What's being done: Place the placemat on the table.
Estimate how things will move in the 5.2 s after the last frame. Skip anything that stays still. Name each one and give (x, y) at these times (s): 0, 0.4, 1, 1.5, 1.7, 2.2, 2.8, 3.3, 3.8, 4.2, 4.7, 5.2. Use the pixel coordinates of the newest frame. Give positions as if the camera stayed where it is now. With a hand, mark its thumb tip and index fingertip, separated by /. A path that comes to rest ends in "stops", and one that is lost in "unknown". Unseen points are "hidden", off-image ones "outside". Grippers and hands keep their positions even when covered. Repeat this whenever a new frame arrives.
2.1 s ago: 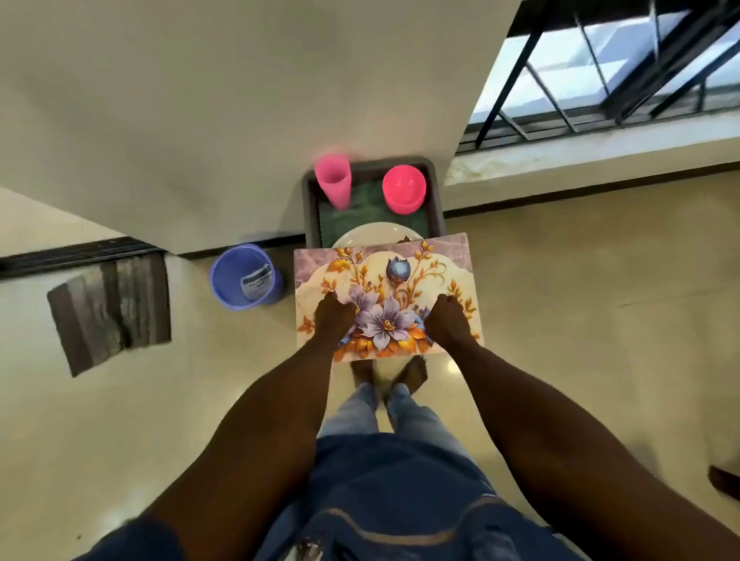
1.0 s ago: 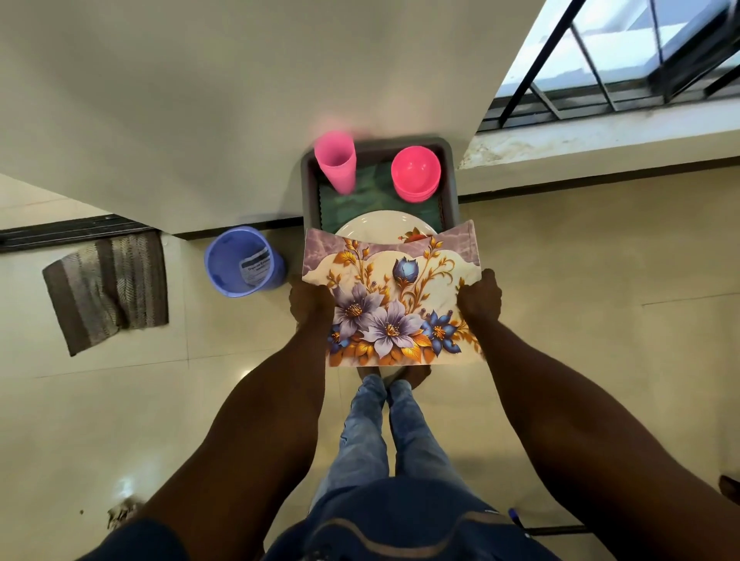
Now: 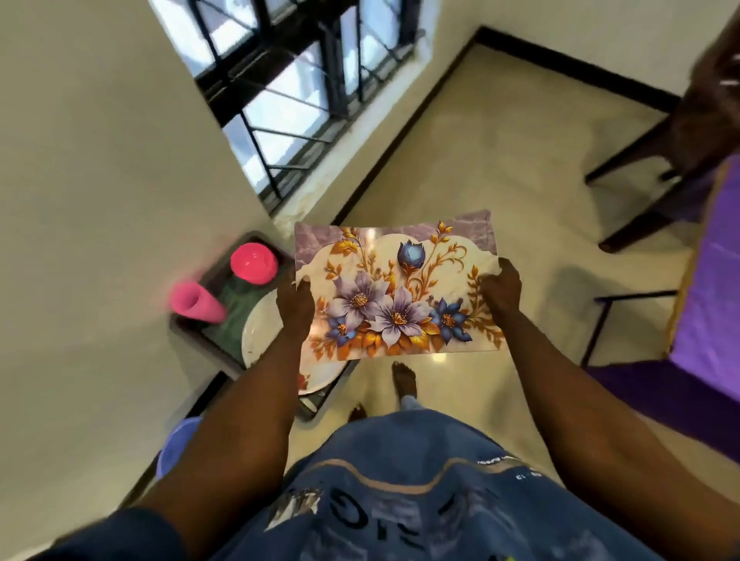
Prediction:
floral placemat: (398, 289) (507, 319) outside outside outside outside stops
left hand: (306, 282)/(298, 269) (420, 259)/(418, 249) (657, 286)/(646, 279) outside outside outside outside/(733, 324) outside/(733, 319) outside/(732, 318) outside/(730, 320) outside/(731, 321) outside/(735, 319)
right hand: (485, 280)/(489, 264) (618, 363)/(625, 348) outside outside outside outside outside outside outside outside outside outside

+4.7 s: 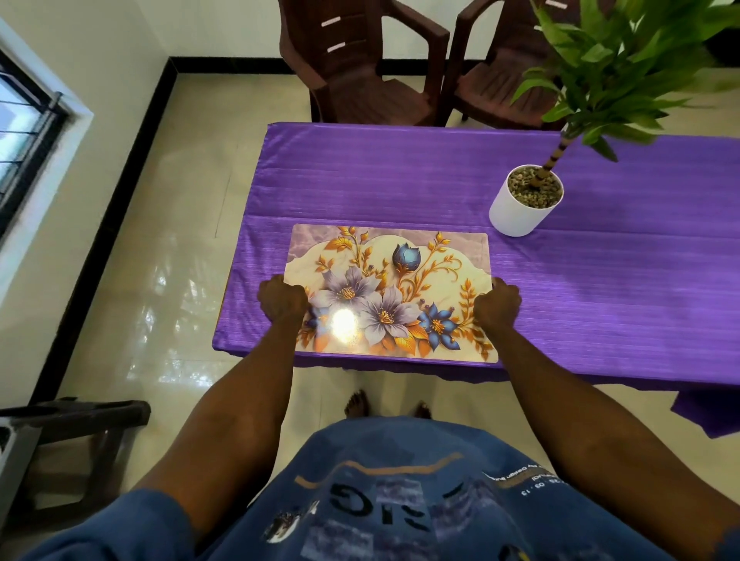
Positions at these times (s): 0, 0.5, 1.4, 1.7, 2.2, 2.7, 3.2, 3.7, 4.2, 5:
floral placemat: (390, 289) (390, 287) (389, 286) (390, 288) (389, 288) (388, 287) (459, 307) (611, 325) (680, 292) (681, 291)
left hand: (292, 285)/(282, 284) (296, 283)/(283, 281) (295, 277)/(283, 282) (290, 271)/(285, 272) (299, 258)/(297, 267) (303, 278)/(303, 270) (369, 315)/(369, 310) (522, 321)/(520, 306) (603, 284)/(597, 276) (603, 309)/(576, 294)
right hand: (482, 292)/(495, 282) (481, 292)/(496, 283) (407, 301)/(419, 277) (406, 302)/(418, 277) (406, 304)/(418, 278) (407, 301)/(424, 283) (577, 303)/(605, 302) outside outside (715, 316)/(712, 295)

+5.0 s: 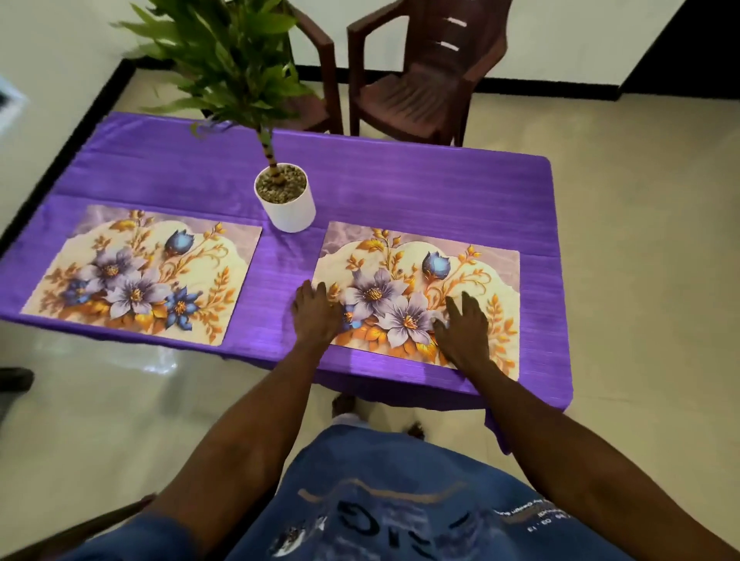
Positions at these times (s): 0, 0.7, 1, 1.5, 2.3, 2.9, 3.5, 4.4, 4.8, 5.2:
floral placemat: (416, 295) (401, 295) stops
left hand: (336, 305)/(321, 289) (320, 309)/(301, 290) (321, 310)/(299, 289) (319, 310)/(298, 288) (318, 314)/(304, 294) (318, 315)/(301, 293) (319, 318)/(306, 294) (269, 328)/(267, 322) (173, 340)/(177, 336) (61, 329)/(62, 319)
right hand: (437, 321)/(450, 302) (419, 326)/(437, 300) (416, 326)/(434, 304) (416, 328)/(434, 303) (419, 330)/(437, 304) (420, 331)/(438, 306) (421, 331)/(439, 306) (360, 334)/(358, 321) (261, 318)/(258, 312) (153, 318)/(160, 312)

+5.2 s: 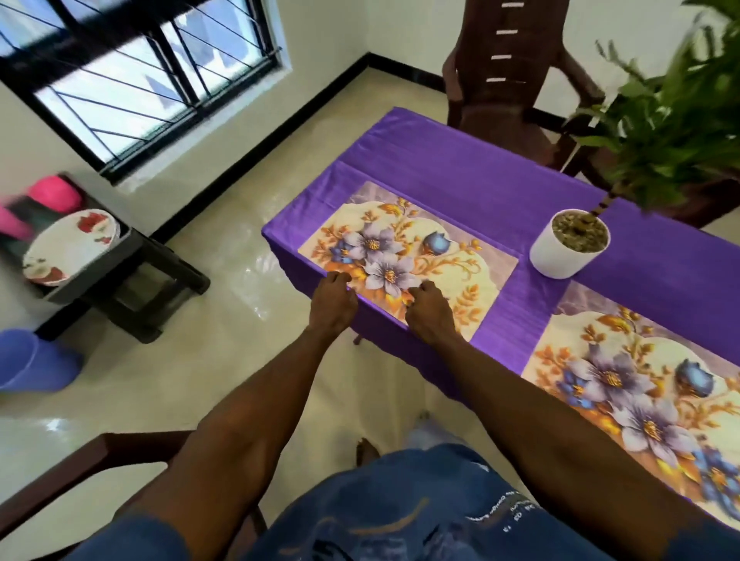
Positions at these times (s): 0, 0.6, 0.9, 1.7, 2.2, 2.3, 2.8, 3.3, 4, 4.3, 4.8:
floral placemat: (407, 257) (407, 257) (407, 256) (405, 256) (403, 253) (386, 238) (336, 176) (284, 147) (295, 84) (344, 55) (439, 66)
left hand: (350, 288)/(347, 277) (319, 221)/(320, 218) (328, 219)/(325, 216) (335, 199)/(338, 207) (337, 204)/(344, 197) (322, 199)/(329, 193) (267, 157)/(273, 150) (219, 133)/(229, 132) (251, 61)/(256, 64) (303, 31)/(307, 32) (417, 13)/(422, 21)
right hand: (413, 308)/(412, 303) (373, 257)/(384, 238) (368, 264)/(384, 235) (370, 257)/(384, 236) (369, 246)/(391, 247) (372, 234)/(394, 234) (347, 175)/(368, 169) (337, 147)/(357, 158) (329, 103)/(343, 96) (372, 72)/(383, 70) (434, 77)/(447, 81)

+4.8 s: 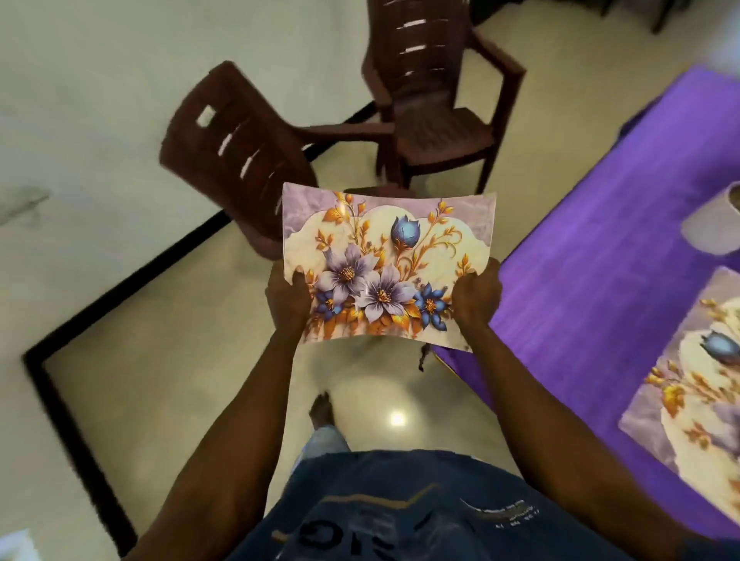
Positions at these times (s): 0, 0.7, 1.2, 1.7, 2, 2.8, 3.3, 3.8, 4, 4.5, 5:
floral placemat: (388, 267) (486, 247) (537, 269) (568, 288) (578, 275) (583, 275) (587, 278) (587, 275) (587, 275) (591, 270) (577, 261)
left hand: (298, 271)/(292, 267) (447, 166)/(452, 160) (546, 178)/(565, 176) (600, 215)/(607, 214) (613, 216)/(625, 216) (631, 222)/(637, 222) (629, 227)/(640, 225) (626, 223)/(639, 222) (625, 223)/(637, 222) (654, 217)/(656, 215) (637, 212)/(647, 220)
right hand: (477, 281)/(481, 265) (540, 323)/(555, 331) (554, 356)/(561, 372) (554, 363)/(545, 388) (534, 330)/(536, 352) (534, 329)/(535, 351) (537, 331)/(541, 355) (539, 328)/(543, 352) (539, 327)/(542, 351) (550, 337)/(553, 352) (550, 329)/(541, 328)

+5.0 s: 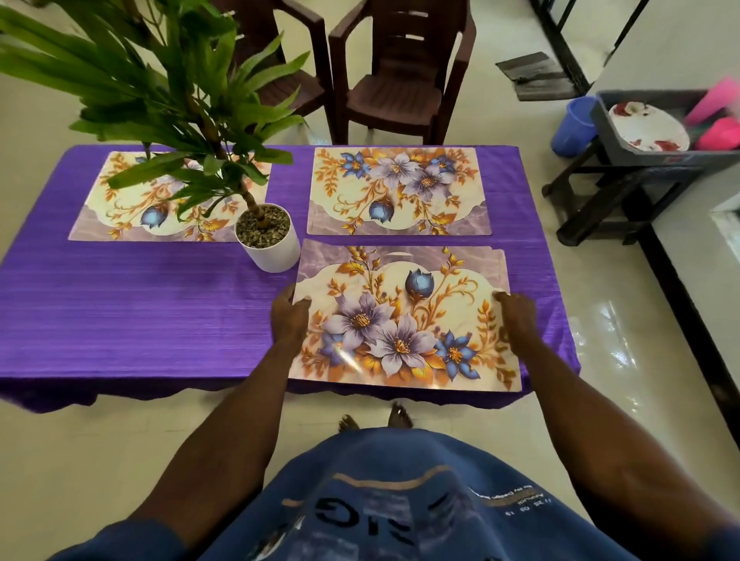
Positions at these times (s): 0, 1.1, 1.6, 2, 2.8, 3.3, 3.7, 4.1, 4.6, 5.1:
floral placemat: (404, 316) (107, 350) (88, 311) (96, 305) (93, 306) (91, 306) (84, 307) (71, 309) stops
left hand: (309, 300)/(307, 289) outside outside outside outside outside outside (26, 332)/(31, 318) (125, 353)/(132, 350) (233, 389)/(249, 383)
right hand: (497, 296)/(496, 304) (182, 321)/(195, 320) (165, 295)/(181, 291) (172, 293)/(197, 277) (163, 312)/(187, 294) (158, 311)/(184, 292) (153, 311)/(180, 288) (108, 326)/(126, 308) (161, 392)/(175, 377) (264, 422)/(279, 415)

